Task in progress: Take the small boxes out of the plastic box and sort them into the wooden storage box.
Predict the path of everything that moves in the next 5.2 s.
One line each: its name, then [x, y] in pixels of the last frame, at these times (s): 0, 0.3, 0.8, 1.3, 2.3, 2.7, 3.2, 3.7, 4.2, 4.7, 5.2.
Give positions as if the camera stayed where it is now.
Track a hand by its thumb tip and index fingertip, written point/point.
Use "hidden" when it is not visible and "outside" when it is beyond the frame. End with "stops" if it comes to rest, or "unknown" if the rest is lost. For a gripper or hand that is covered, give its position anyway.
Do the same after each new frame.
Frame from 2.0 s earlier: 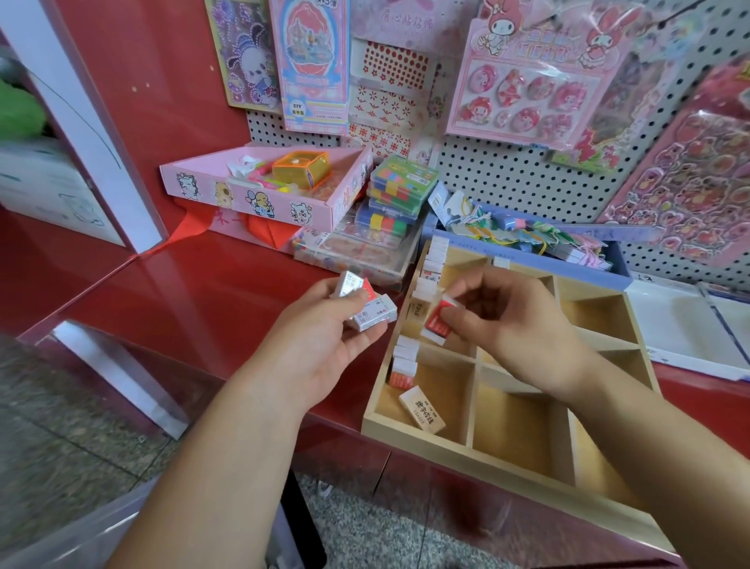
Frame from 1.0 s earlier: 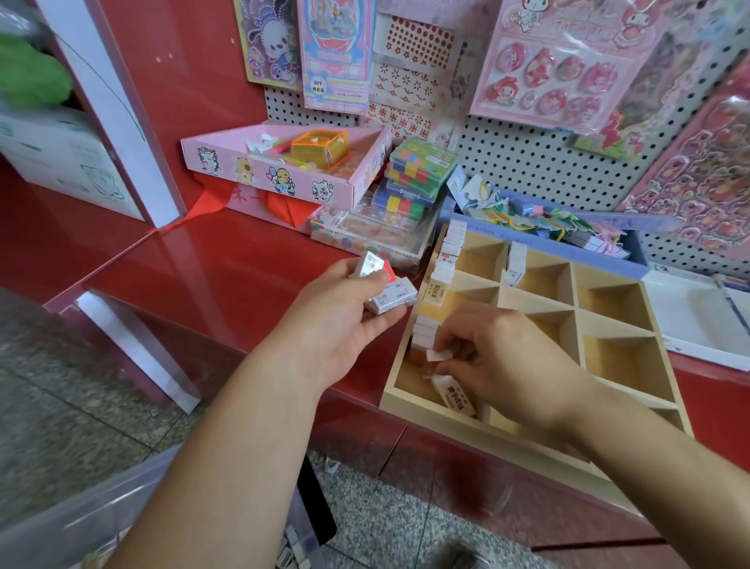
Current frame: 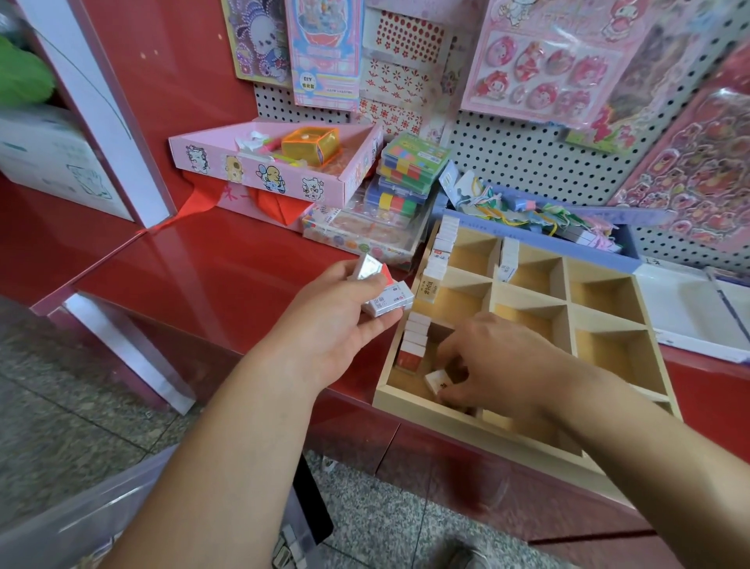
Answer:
small tan box: [441, 384] [456, 384] [431, 290] hidden hidden hidden hidden hidden hidden [427, 296] [427, 296]
small white box: [368, 267] [369, 270] [376, 270] [388, 271] [508, 271] hidden hidden hidden hidden hidden hidden
small white box: [390, 299] [393, 301] [398, 300] [410, 303] [439, 290] [447, 283] [517, 264] [508, 270] hidden hidden hidden
small red and white box: hidden hidden hidden hidden [417, 270] [424, 260] [402, 263] [409, 262] [425, 265] [460, 271] [412, 353]
small red and white box: hidden hidden hidden hidden hidden hidden [422, 285] [425, 286] [434, 293] [383, 280] [382, 282]
left hand: [385, 280]/[384, 268] [387, 282]/[388, 271] [393, 285]/[393, 271] [406, 286]/[413, 266] [430, 296]/[432, 262] [440, 283]/[441, 246] [415, 287]/[418, 251] [419, 276]/[421, 250] [418, 278]/[432, 251] [376, 285]/[379, 246] [375, 291]/[378, 246]
right hand: [431, 384]/[442, 370] [446, 383]/[464, 364] [430, 290]/[436, 283] [393, 264]/[386, 263] [504, 271]/[508, 270] [454, 267]/[463, 285] [533, 246]/[541, 252] [504, 268]/[512, 269] [447, 252]/[450, 267] [466, 258]/[471, 264] [405, 367]/[419, 354]

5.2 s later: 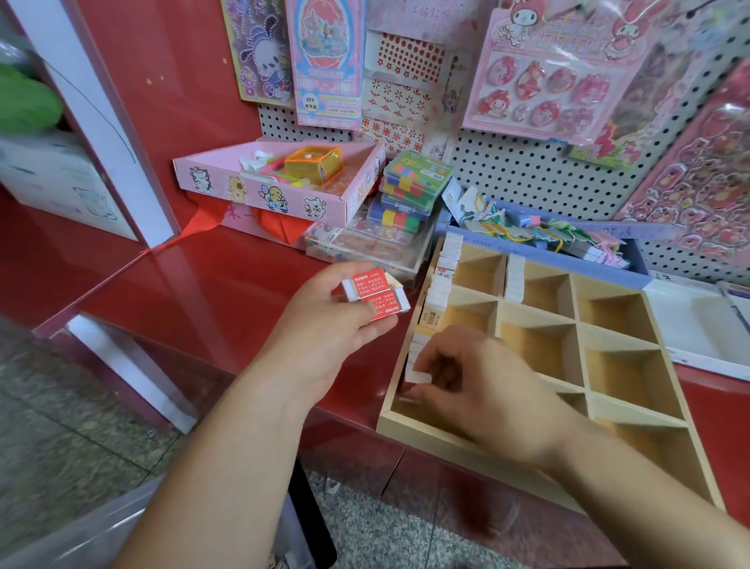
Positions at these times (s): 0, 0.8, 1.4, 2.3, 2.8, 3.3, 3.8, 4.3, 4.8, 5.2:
small red and white box: [416, 378] [409, 393] hidden hidden hidden hidden hidden hidden hidden hidden
small red and white box: [386, 304] [437, 328] [405, 395] hidden hidden hidden hidden hidden hidden hidden
small red and white box: [367, 284] [390, 303] [380, 304] [422, 414] [411, 400] [406, 408] stops
small tan box: hidden [396, 320] [383, 322] [393, 309] [392, 311] [398, 315] [440, 318] [431, 323] stops
left hand: [378, 313]/[380, 267] [388, 315]/[402, 290] [377, 320]/[387, 287] [383, 322]/[392, 297] [384, 323]/[394, 297] [389, 327]/[399, 300] [402, 344]/[397, 331] [400, 347]/[410, 345] [330, 404]/[335, 395] outside
right hand: [409, 392]/[424, 379] [448, 322]/[453, 320] [404, 391]/[412, 401] [417, 419]/[423, 404] [401, 411]/[411, 391] [442, 340]/[440, 346] [451, 302]/[445, 294] [438, 319]/[436, 298] [442, 416]/[432, 414] outside/[283, 562]

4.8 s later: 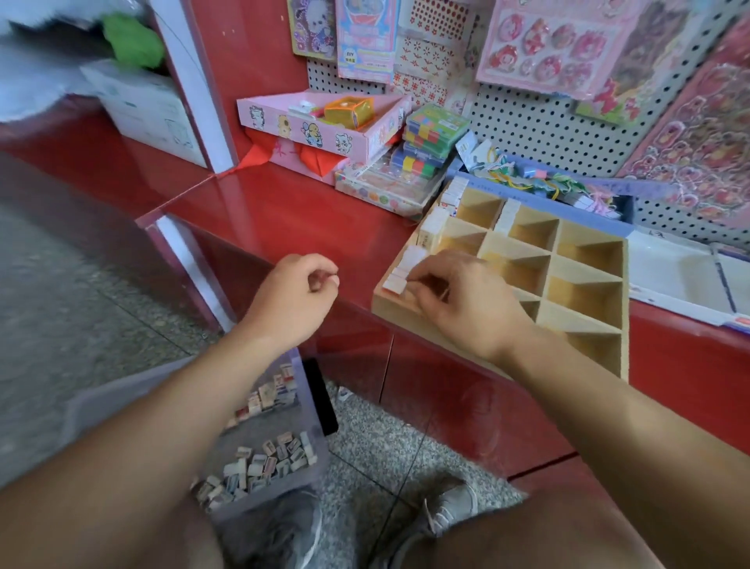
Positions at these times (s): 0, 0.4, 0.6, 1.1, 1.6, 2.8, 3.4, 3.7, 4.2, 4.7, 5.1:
bunch of small boxes: hidden hidden [175, 427] [175, 427] [173, 425] [181, 420] [173, 416] [165, 404] [176, 333] [345, 265] [432, 235]
small blue and white box: hidden hidden hidden hidden hidden hidden hidden hidden [207, 352] [382, 316] [466, 276]
left hand: [337, 277]/[342, 275] [175, 427]/[179, 429] [188, 457]/[172, 447] [200, 411]/[156, 438] [194, 402]/[160, 420] [200, 399]/[163, 414] [189, 398]/[161, 403] [188, 393]/[156, 387] [205, 334]/[171, 308] [389, 282]/[360, 232] [476, 246]/[450, 207]
right hand: [413, 286]/[407, 286] [298, 388]/[295, 387] [275, 381]/[265, 362] [243, 376]/[215, 348] [237, 380]/[214, 345] [233, 383]/[215, 345] [234, 382]/[214, 344] [231, 381]/[213, 349] [193, 350]/[212, 337] [374, 299]/[373, 277] [462, 263]/[462, 257]

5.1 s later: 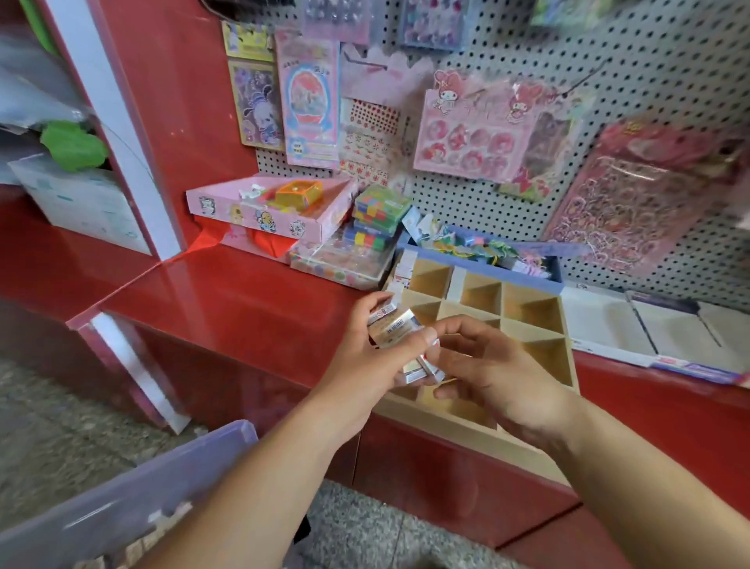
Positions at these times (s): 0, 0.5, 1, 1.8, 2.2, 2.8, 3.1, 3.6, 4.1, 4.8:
bunch of small boxes: [393, 324] [402, 305] [384, 297] [362, 283] [359, 284] [364, 290] [366, 293] [336, 278] [345, 283] [356, 289]
small blue and white box: [430, 364] [446, 327] [457, 309] [429, 258] [427, 256] [417, 260] stops
small red and white box: hidden hidden [420, 313] [396, 298] [393, 297] [400, 304] [408, 298] [417, 313] [391, 334] [390, 337]
small tan box: hidden hidden [415, 330] [395, 315] [392, 315] [395, 319] [398, 323] [369, 299] [376, 306] [387, 313]
small tan box: hidden hidden hidden [361, 288] [356, 289] [360, 295] [365, 299] [333, 282] [338, 287] [352, 293]
left hand: [436, 335]/[406, 294] [429, 322]/[414, 285] [409, 316]/[400, 280] [386, 302]/[375, 266] [384, 302]/[370, 264] [393, 301]/[376, 265] [392, 311]/[379, 271] [359, 293]/[348, 260] [369, 300]/[355, 263] [387, 306]/[367, 266]
right hand: [425, 351]/[424, 343] [445, 324]/[441, 320] [451, 302]/[450, 300] [428, 257]/[424, 253] [427, 259]/[435, 250] [393, 292]/[396, 307] [412, 293]/[411, 301] [425, 303]/[428, 302] [401, 315]/[401, 328] [389, 291]/[386, 306]

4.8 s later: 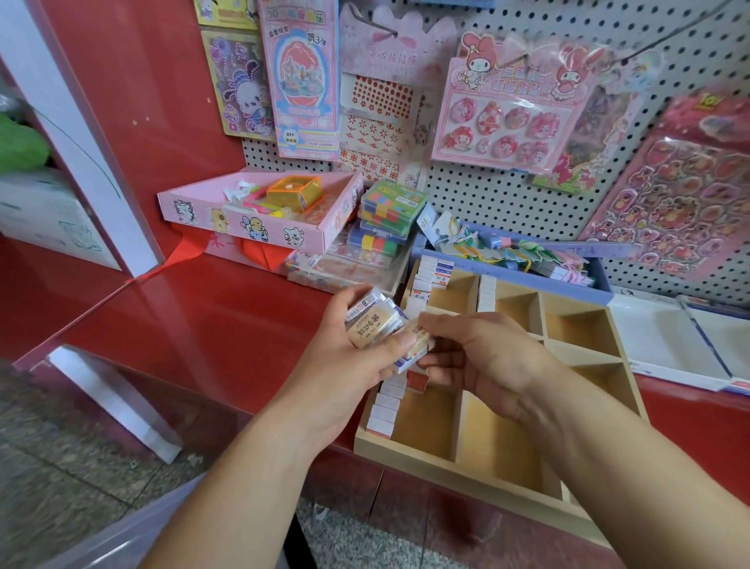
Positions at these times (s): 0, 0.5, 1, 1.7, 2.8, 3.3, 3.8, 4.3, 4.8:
bunch of small boxes: [374, 319] [363, 316] [344, 309] [357, 314] [346, 311] [340, 309] [351, 310] stops
small tan box: [414, 348] [450, 308] [432, 336] hidden hidden hidden hidden hidden hidden
small tan box: [368, 325] [355, 320] [334, 309] [348, 316] [435, 326] [408, 345] hidden hidden hidden
small tan box: hidden hidden hidden hidden [392, 343] [386, 340] [396, 342] [403, 341] [453, 313]
small blue and white box: hidden [401, 341] [380, 331] [391, 340] [382, 333] [376, 331] [386, 332] stops
left hand: [415, 343]/[385, 287] [392, 346]/[372, 289] [373, 331]/[347, 283] [383, 342]/[364, 288] [375, 337]/[349, 284] [369, 333]/[346, 285] [380, 335]/[355, 284] stops
right hand: [414, 319]/[411, 337] [460, 298]/[447, 308] [442, 326]/[451, 330] [379, 286]/[399, 308] [444, 308]/[447, 315] [405, 343]/[406, 346] [402, 340]/[404, 335] [413, 340]/[417, 335] [465, 299]/[466, 298]

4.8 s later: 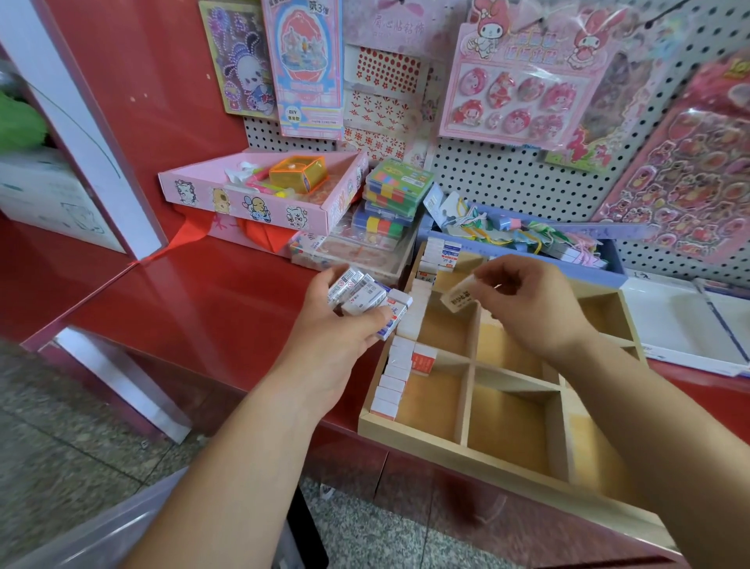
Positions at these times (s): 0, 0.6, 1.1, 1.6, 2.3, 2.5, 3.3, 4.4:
bunch of small boxes: [357, 292] [364, 292] [364, 292] [363, 292] [365, 293] [367, 292] [362, 293] [383, 295]
small tan box: [459, 296] [437, 300] stops
small blue and white box: [393, 312] [399, 314] [399, 318] [461, 254] [429, 272] [432, 270] [447, 261] [447, 261]
small white box: hidden hidden hidden hidden hidden [379, 297] [455, 302] [521, 266]
small tan box: hidden hidden hidden hidden hidden hidden [378, 309] [399, 311]
left hand: [390, 316]/[363, 267] [393, 317]/[372, 267] [387, 299]/[375, 267] [379, 298]/[366, 266] [376, 302]/[369, 267] [372, 310]/[371, 267] [373, 323]/[371, 269] [395, 325]/[391, 273]
right hand: [473, 281]/[473, 279] [442, 271]/[448, 279] [409, 294]/[415, 300] [469, 235]/[470, 236] [443, 267]/[424, 272] [443, 256]/[433, 261] [462, 290]/[463, 298] [517, 267]/[517, 261]

